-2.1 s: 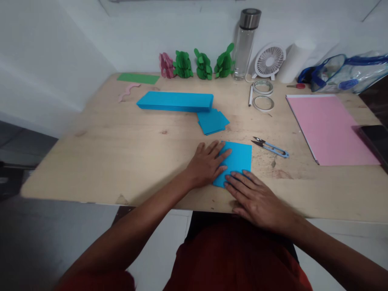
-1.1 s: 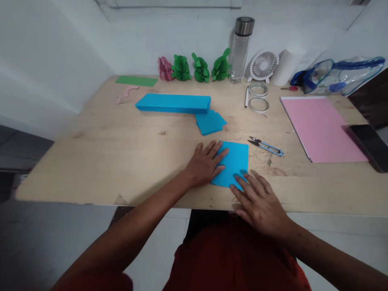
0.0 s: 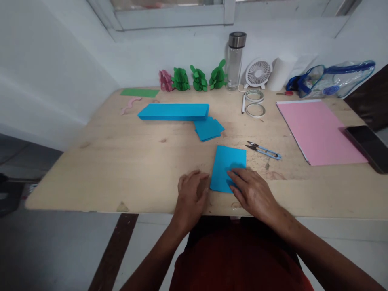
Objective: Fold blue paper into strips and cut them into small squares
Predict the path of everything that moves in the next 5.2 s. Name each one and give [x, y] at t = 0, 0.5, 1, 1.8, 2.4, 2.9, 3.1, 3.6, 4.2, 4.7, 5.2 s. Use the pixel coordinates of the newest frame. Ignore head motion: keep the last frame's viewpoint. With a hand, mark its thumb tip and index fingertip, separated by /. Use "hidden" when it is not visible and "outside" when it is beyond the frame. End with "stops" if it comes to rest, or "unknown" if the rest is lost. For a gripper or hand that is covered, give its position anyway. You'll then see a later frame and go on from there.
left hand: [204, 187]/[209, 178] [207, 189]/[212, 178] [207, 187]/[213, 179] [218, 216]/[210, 191] [205, 204]/[212, 192] [212, 192]/[216, 189] [212, 191]/[219, 188] [216, 168]/[218, 150] [232, 204]/[233, 182] [249, 186]/[252, 164] [249, 186]/[251, 161]
right hand: [232, 187]/[226, 175] [230, 188]/[225, 176] [231, 187]/[225, 175] [230, 187]/[226, 174] [230, 187]/[226, 175] [225, 195]/[223, 182] [229, 191]/[221, 182] [246, 166]/[239, 159] [244, 189]/[238, 176] [245, 193]/[241, 181] [256, 212]/[249, 194]

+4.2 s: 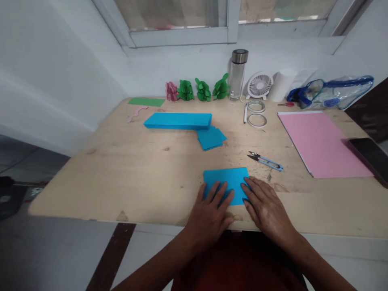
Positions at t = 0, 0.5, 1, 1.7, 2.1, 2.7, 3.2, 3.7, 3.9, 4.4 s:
folded blue paper sheet: [226, 186] [227, 186] [229, 187] [227, 188] [227, 197] [237, 202] [239, 198] stops
left hand: [233, 216]/[234, 193] [251, 198]/[253, 174] [250, 198]/[252, 172] [214, 179]/[210, 176] [213, 181]/[209, 180] [218, 207]/[224, 205] [224, 204]/[224, 185] [239, 227]/[239, 201] stops
right hand: [246, 201]/[240, 186] [247, 205]/[243, 192] [258, 226]/[251, 206] [233, 209]/[228, 194] [228, 220]/[222, 201] [251, 224]/[238, 215] [251, 207]/[253, 216] [251, 202]/[256, 215] stops

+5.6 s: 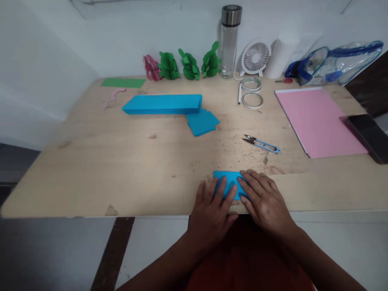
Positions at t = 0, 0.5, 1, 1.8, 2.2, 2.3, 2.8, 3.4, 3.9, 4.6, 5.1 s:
left hand: [237, 215]/[236, 189] [237, 215]/[236, 189] [234, 221]/[236, 196] [231, 225]/[236, 198] [228, 222]/[235, 199] [224, 219]/[235, 198] [214, 218]/[232, 198] [219, 220]/[230, 196] [215, 222]/[231, 195] [207, 219]/[224, 196] [203, 215]/[211, 190]
right hand: [242, 198]/[238, 180] [243, 198]/[238, 180] [242, 197]/[237, 180] [243, 199]/[235, 184] [243, 199]/[235, 184] [242, 198]/[234, 184] [242, 205]/[231, 192] [238, 216]/[230, 203] [262, 215]/[253, 203] [242, 215]/[233, 203] [242, 214]/[232, 201]

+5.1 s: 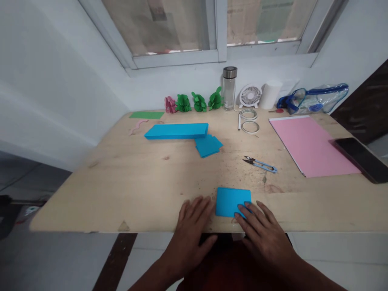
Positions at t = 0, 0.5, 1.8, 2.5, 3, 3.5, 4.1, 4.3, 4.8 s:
folded blue paper sheet: [233, 202] [236, 201] [217, 173] [211, 178] [212, 186] [208, 194] [210, 186] [208, 186] [210, 189]
blue-handled thread snips: [261, 165] [261, 165] [256, 166] [229, 194] [227, 210] [248, 212] [245, 205] [243, 203] [240, 198]
left hand: [208, 232]/[215, 206] [219, 202]/[220, 192] [200, 181]/[205, 179] [194, 186]/[191, 166] [199, 188]/[200, 176] [195, 191]/[200, 171] [206, 190]/[210, 188] [205, 190]/[208, 186] [207, 193]/[210, 189]
right hand: [245, 232]/[235, 218] [244, 229]/[235, 209] [258, 171]/[257, 173] [231, 199]/[231, 203] [230, 215]/[224, 216] [252, 218]/[242, 213] [248, 209]/[244, 217] [244, 205]/[241, 213] [237, 195]/[232, 197]

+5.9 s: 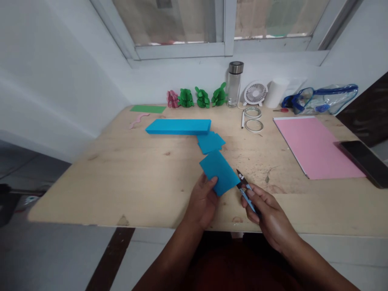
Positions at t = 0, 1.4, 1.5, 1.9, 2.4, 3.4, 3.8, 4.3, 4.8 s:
blue-handled thread snips: [247, 192] [246, 200] [246, 201] [247, 202] [248, 202] [248, 204] [247, 205] [247, 207] [246, 210]
left hand: [218, 177]/[215, 169] [220, 176]/[220, 180] [219, 176]/[220, 181] [221, 177]/[222, 183] [220, 178]/[221, 185] [219, 178]/[221, 187] [218, 179]/[220, 185] [217, 179]/[220, 186] [217, 183]/[220, 190]
right hand: [246, 190]/[241, 199] [249, 191]/[235, 200] [248, 192]/[236, 201] [248, 192]/[237, 203] [248, 193]/[238, 206] [251, 197]/[238, 209] [249, 198]/[237, 210] [248, 199]/[237, 212] [249, 203]/[236, 216]

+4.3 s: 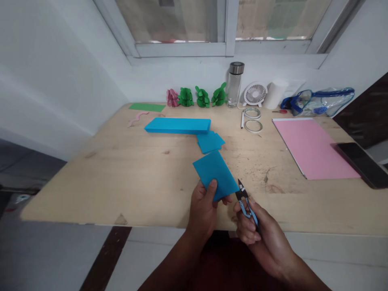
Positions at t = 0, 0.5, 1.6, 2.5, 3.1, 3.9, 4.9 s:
folded blue paper sheet: [216, 175] [215, 177] [220, 186] [218, 190] [216, 193] [218, 196] [218, 200]
blue-handled thread snips: [247, 205] [246, 209] [249, 211] [247, 215] [245, 218] [248, 218] [249, 220]
left hand: [217, 178]/[220, 185] [218, 182]/[220, 189] [221, 190]/[222, 197] [220, 195]/[222, 202] [218, 191]/[218, 190] [226, 196]/[219, 196] [226, 201]/[220, 201]
right hand: [248, 198]/[236, 211] [249, 202]/[236, 215] [251, 203]/[240, 218] [248, 207]/[237, 223] [248, 209]/[236, 229] [250, 208]/[251, 238] [251, 210]/[245, 237]

